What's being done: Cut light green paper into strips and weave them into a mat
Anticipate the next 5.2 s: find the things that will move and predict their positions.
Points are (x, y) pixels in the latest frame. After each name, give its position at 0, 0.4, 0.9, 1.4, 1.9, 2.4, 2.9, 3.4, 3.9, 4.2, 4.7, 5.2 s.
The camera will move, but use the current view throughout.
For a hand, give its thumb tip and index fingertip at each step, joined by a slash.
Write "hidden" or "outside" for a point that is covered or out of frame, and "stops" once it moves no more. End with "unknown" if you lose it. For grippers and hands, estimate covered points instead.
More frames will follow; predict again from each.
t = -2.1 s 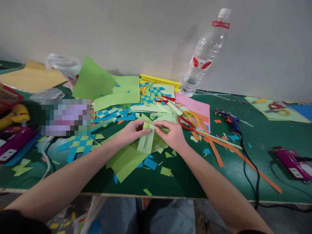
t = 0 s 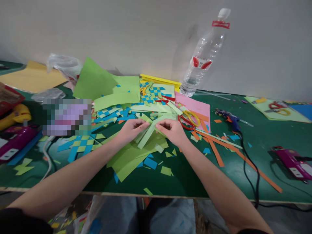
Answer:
bright green paper strip: hidden hidden hidden hidden hidden hidden hidden (156, 125) (158, 118) stops
left hand: (151, 123)/(147, 130) (151, 124)/(152, 124) (152, 127)/(152, 123) (154, 130)/(152, 126) (154, 132)/(153, 125) (153, 128)/(153, 124) (153, 128)/(153, 125) (152, 127)/(150, 122) (148, 121)/(144, 119) stops
right hand: (156, 126)/(155, 128) (156, 126)/(157, 128) (156, 126)/(157, 128) (155, 127)/(156, 129) (156, 127)/(153, 125) (157, 126)/(154, 125) (157, 126)/(153, 125) (159, 122)/(157, 120) (172, 115)/(171, 113) (170, 118)/(170, 116) (162, 127)/(165, 125) (170, 116)/(171, 112)

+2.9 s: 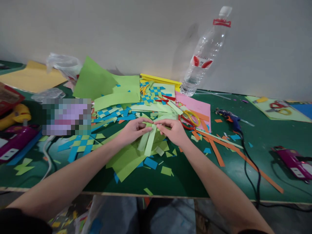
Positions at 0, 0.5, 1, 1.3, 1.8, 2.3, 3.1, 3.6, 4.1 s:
bunch of light green paper strips: (148, 139) (146, 135) (144, 131) (144, 130) (144, 130) (143, 131) stops
light green paper strip: hidden hidden hidden hidden hidden (167, 124) (171, 116) (187, 103) (171, 118)
bright green paper strip: hidden (156, 124) (158, 118) (158, 118) (157, 119) (156, 118) (156, 119) (155, 116) (155, 116)
left hand: (153, 128)/(153, 125) (152, 126)/(150, 122) (148, 121)/(144, 119) (148, 121)/(144, 119) (148, 122)/(144, 119) (146, 121)/(144, 119) (149, 123)/(145, 120) (146, 119)/(143, 119) (146, 119)/(143, 119)
right hand: (157, 126)/(154, 125) (159, 121)/(158, 120) (172, 114)/(171, 113) (171, 117)/(170, 116) (163, 126)/(165, 124) (170, 116)/(171, 112) (181, 108)/(182, 107) (185, 107)/(190, 106) (178, 113)/(178, 109)

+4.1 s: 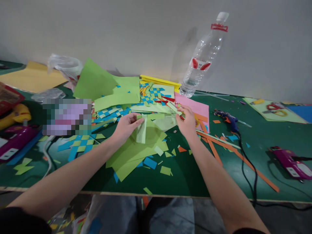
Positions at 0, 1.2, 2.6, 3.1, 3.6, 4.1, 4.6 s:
light green paper strip: (170, 118) (174, 99) (166, 125) (166, 127) (176, 124) (170, 102) (177, 112)
right hand: (177, 114)/(177, 110) (186, 107)/(182, 105) (171, 120)/(167, 122) (174, 116)/(173, 108) (180, 115)/(183, 99) (173, 116)/(173, 102) (176, 113)/(176, 110)

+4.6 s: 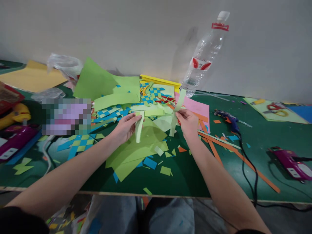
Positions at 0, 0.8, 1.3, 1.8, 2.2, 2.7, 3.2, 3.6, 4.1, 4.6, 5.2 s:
bunch of light green paper strips: (139, 127) (141, 129) (142, 131) (142, 131) (139, 128) (144, 131) (144, 128) (147, 129) stops
light green paper strip: (177, 112) (172, 126) (165, 133) (162, 134) (160, 131) (158, 129) (157, 128) (156, 130) (155, 131) (159, 135) (157, 136)
bright green paper strip: (153, 113) (155, 117) (156, 120) (155, 119) (153, 115) (157, 120) (154, 114) (157, 116) (157, 117) (158, 120) (159, 120)
left hand: (141, 116)/(140, 117) (143, 119)/(142, 120) (146, 121)/(145, 121) (146, 121)/(145, 120) (143, 118)/(141, 118) (149, 122)/(146, 121) (145, 117)/(144, 119) (148, 120)/(145, 122) (148, 120)/(144, 122) (151, 122)/(148, 124) (150, 122)/(147, 124)
right hand: (176, 113)/(176, 110) (175, 113)/(173, 112) (166, 118)/(164, 116) (163, 120)/(159, 115) (164, 119)/(158, 120) (158, 123)/(156, 122) (155, 124)/(156, 124) (153, 126)/(154, 129) (152, 128)/(155, 132) (155, 125)/(153, 123) (153, 128)/(154, 122)

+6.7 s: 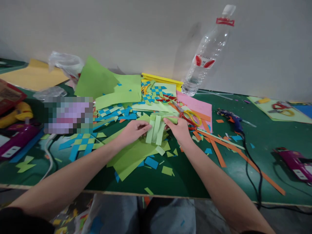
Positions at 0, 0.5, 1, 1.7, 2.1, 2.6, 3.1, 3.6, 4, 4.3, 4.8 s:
bunch of light green paper strips: (154, 130) (152, 131) (154, 130) (154, 135) stops
left hand: (154, 127)/(150, 133) (152, 123)/(151, 118) (155, 130)/(151, 117) (152, 132)/(156, 127) (153, 132)/(156, 124) (152, 131)/(156, 123) (149, 130)/(154, 123) (148, 128)/(153, 123) (147, 125)/(151, 120) (143, 124)/(151, 121) (143, 122)/(149, 120)
right hand: (164, 118)/(163, 122) (161, 119)/(161, 123) (164, 119)/(163, 121) (164, 121)/(169, 112) (162, 125)/(159, 124) (156, 133)/(156, 125) (156, 134)/(154, 127) (156, 135)/(154, 127) (187, 110)/(182, 107) (177, 119)/(172, 120) (170, 121)/(166, 119)

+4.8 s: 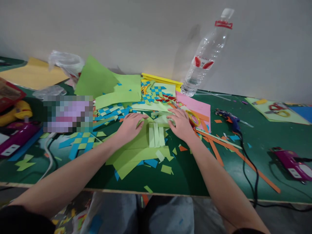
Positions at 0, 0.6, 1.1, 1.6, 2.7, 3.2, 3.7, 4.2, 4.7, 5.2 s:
bright green paper strip: hidden hidden hidden hidden hidden (154, 122) (155, 122) (153, 115) (142, 97) (136, 95)
left hand: (143, 122)/(148, 119) (147, 126)/(152, 124) (138, 118)/(147, 116) (127, 105)/(133, 102) (153, 128)/(155, 125) (148, 123)/(151, 121) (148, 123)/(150, 121) (146, 118)/(145, 114) (140, 111)/(137, 109) (139, 109)/(137, 108)
right hand: (170, 121)/(166, 119) (174, 116)/(172, 110) (177, 112)/(175, 115) (170, 105)/(167, 106) (158, 128)/(154, 128) (161, 124)/(160, 123) (160, 125)/(159, 123) (170, 121)/(173, 110) (162, 126)/(159, 121) (159, 131)/(158, 124)

